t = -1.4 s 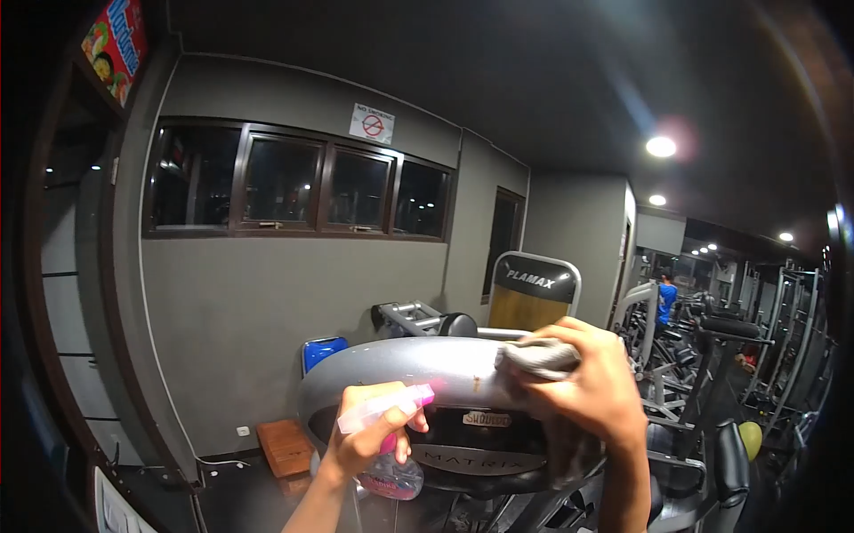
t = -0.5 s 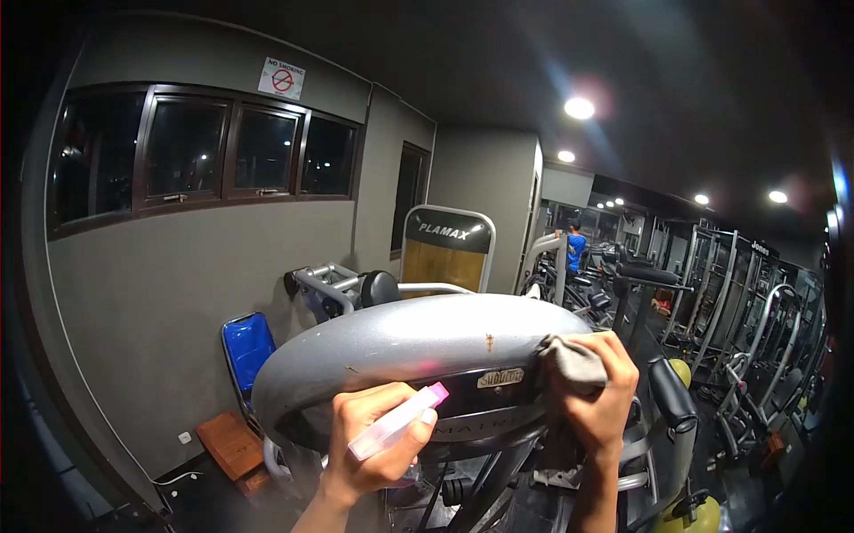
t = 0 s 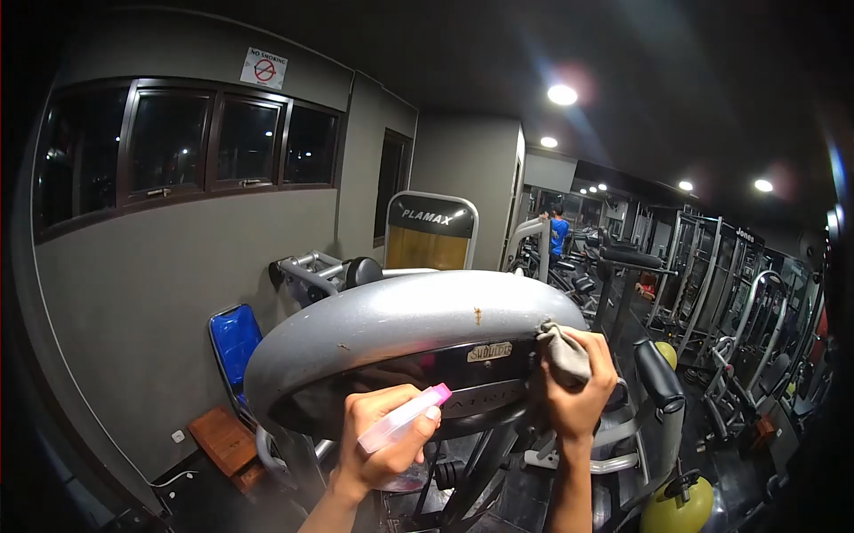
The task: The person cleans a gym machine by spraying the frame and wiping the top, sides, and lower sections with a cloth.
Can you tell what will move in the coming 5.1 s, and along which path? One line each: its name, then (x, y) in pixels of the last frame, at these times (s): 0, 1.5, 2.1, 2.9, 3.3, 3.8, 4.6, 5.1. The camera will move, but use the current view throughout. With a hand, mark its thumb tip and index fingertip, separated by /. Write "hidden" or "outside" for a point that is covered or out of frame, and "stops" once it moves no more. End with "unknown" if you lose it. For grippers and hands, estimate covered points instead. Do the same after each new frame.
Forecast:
clear spray bottle with pink nozzle: (399, 440) (397, 447) (399, 473) (411, 517) (385, 484) (391, 479) (365, 464) (363, 458)
grey cleaning cloth: (562, 357) (484, 439) (514, 423) (495, 436) (470, 449) (468, 458) (470, 454) (468, 446)
left hand: (433, 412)/(433, 423) (413, 424)/(423, 428) (414, 450)/(420, 454) (415, 491)/(419, 490) (395, 458)/(402, 458) (411, 465)/(407, 465) (380, 452)/(377, 447) (369, 444)/(379, 436)
right hand: (547, 367)/(564, 333) (473, 443)/(481, 405) (495, 435)/(510, 402) (480, 449)/(496, 415) (460, 456)/(471, 428) (456, 454)/(478, 437) (453, 454)/(478, 431) (448, 450)/(467, 422)

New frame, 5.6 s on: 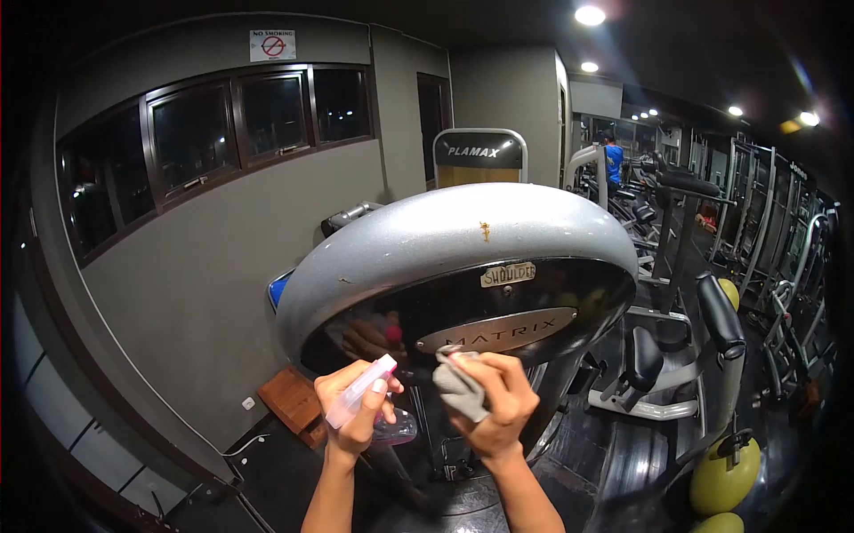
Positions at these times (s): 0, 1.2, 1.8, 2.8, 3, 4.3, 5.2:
clear spray bottle with pink nozzle: (374, 402) (364, 383) (360, 360) (352, 351) (334, 346) (284, 299) (281, 305)
grey cleaning cloth: (459, 386) (507, 332) (447, 343) (487, 268) (471, 237) (410, 250) (398, 253)
left hand: (381, 384)/(393, 377) (375, 356)/(393, 353) (379, 327)/(396, 333) (356, 311)/(383, 318) (337, 297)/(365, 301) (314, 237)/(335, 267) (305, 292)/(316, 301)
right hand: (448, 386)/(459, 357) (489, 341)/(499, 297) (434, 349)/(437, 308) (472, 279)/(485, 225) (459, 257)/(473, 204) (401, 269)/(403, 218) (379, 255)/(398, 223)

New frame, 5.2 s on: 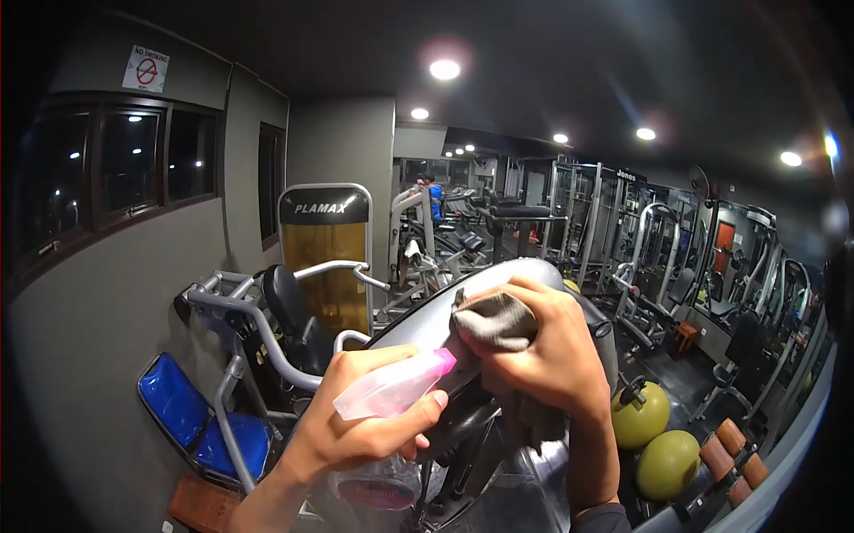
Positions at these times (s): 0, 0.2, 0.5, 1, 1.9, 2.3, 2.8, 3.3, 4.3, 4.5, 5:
clear spray bottle with pink nozzle: (384, 426) (382, 430) (388, 431) (389, 440) (416, 479) (428, 483) (429, 483) (430, 486) (417, 490) (412, 494) (403, 495)
grey cleaning cloth: (499, 330) (535, 322) (514, 365) (518, 379) (521, 393) (514, 415) (519, 409) (503, 424) (464, 459) (488, 441) (467, 457)
left hand: (444, 396)/(434, 402) (437, 391)/(433, 401) (435, 393)/(430, 405) (424, 405)/(422, 410) (436, 459)/(431, 460) (446, 469)/(442, 468) (444, 469)/(439, 469) (447, 474)/(441, 472) (431, 479)/(425, 476) (428, 481)/(422, 478) (420, 483)/(415, 480)
right hand: (478, 337)/(480, 306) (517, 325)/(520, 299) (498, 372)/(495, 332) (502, 380)/(507, 341) (505, 394)/(518, 365) (495, 410)/(508, 380) (500, 406)/(517, 386) (485, 426)/(502, 407) (448, 466)/(462, 445) (481, 425)/(495, 420) (449, 455)/(467, 440)

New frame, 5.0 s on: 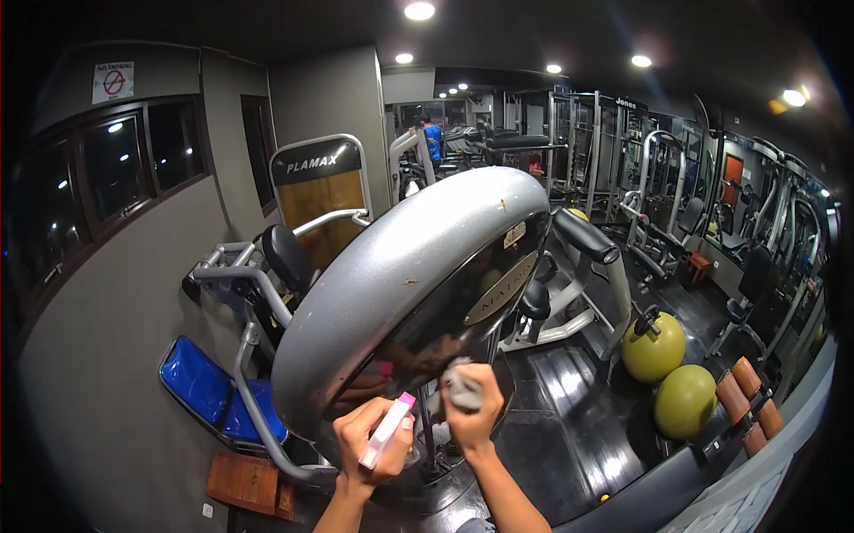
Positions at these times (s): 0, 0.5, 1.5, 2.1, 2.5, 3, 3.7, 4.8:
clear spray bottle with pink nozzle: (390, 433) (376, 433) (334, 405) (309, 389) (306, 396) (300, 409) (291, 421) (307, 428)
grey cleaning cloth: (460, 389) (435, 396) (490, 322) (426, 339) (421, 300) (414, 266) (359, 354) (404, 376)
left hand: (404, 419)/(403, 416) (391, 419)/(390, 415) (350, 361)/(369, 368) (318, 336)/(349, 350) (321, 348)/(346, 367) (310, 362)/(339, 377) (281, 375)/(318, 380) (307, 406)/(328, 396)
right hand: (442, 388)/(458, 371) (421, 407)/(430, 373) (468, 321)/(474, 288) (414, 338)/(405, 304) (405, 297)/(399, 263) (392, 269)/(405, 236) (354, 361)/(342, 331) (393, 368)/(392, 343)

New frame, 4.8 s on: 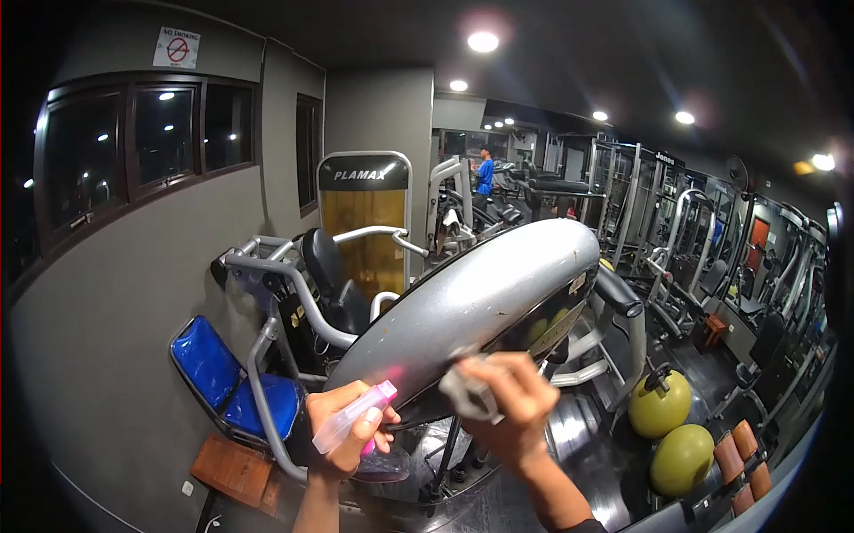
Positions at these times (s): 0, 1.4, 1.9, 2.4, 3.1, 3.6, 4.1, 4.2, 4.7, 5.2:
clear spray bottle with pink nozzle: (364, 433) (376, 449) (377, 457) (377, 458) (382, 468) (341, 470) (344, 468) (342, 468) (336, 461) (327, 464)
grey cleaning cloth: (470, 394) (457, 424) (487, 418) (506, 409) (425, 441) (403, 448) (442, 436) (475, 410) (428, 405) (384, 397)
left hand: (375, 412)/(386, 405) (387, 431)/(396, 424) (391, 439)/(400, 432) (390, 441)/(397, 435) (395, 450)/(396, 456) (352, 460)/(351, 455) (347, 450)/(357, 445) (344, 449)/(355, 445) (337, 443)/(352, 440) (327, 448)/(343, 443)
right hand: (457, 386)/(467, 363) (440, 434)/(450, 400) (476, 418)/(493, 394) (485, 408)/(506, 393) (406, 447)/(426, 428) (395, 450)/(403, 431) (433, 427)/(444, 407) (456, 405)/(475, 386) (420, 413)/(432, 388) (388, 412)/(381, 378)

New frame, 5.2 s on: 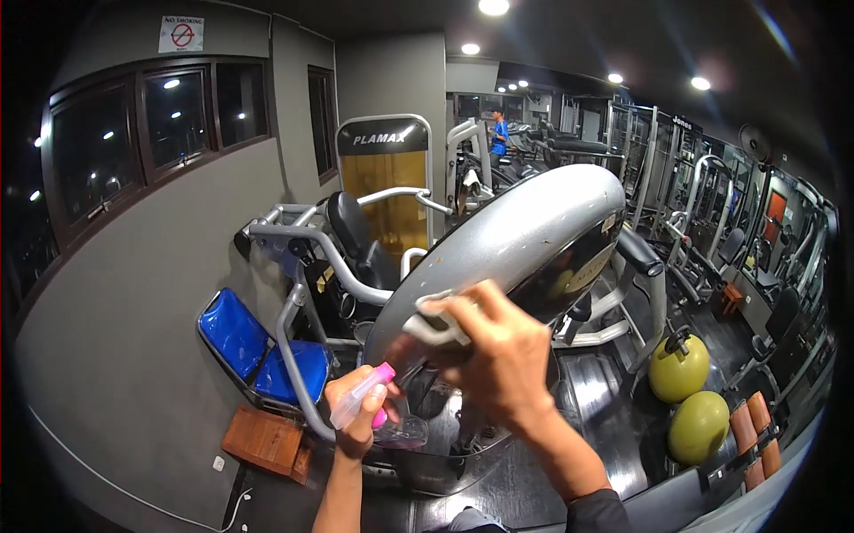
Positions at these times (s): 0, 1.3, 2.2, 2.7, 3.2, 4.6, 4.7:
clear spray bottle with pink nozzle: (378, 409) (366, 427) (359, 423) (355, 421) (325, 410) (318, 424) (319, 428)
grey cleaning cloth: (439, 330) (443, 360) (472, 376) (434, 363) (403, 376) (386, 399) (390, 414)
left hand: (379, 390)/(392, 387) (363, 404)/(380, 401) (354, 401)/(369, 402) (351, 400)/(365, 402) (326, 393)/(345, 399) (317, 405)/(337, 410) (317, 410)/(337, 414)
right hand: (442, 347)/(437, 310) (440, 361)/(447, 342) (455, 377)/(471, 364) (433, 375)/(431, 346) (399, 376)/(406, 350) (380, 402)/(380, 385) (384, 416)/(383, 398)

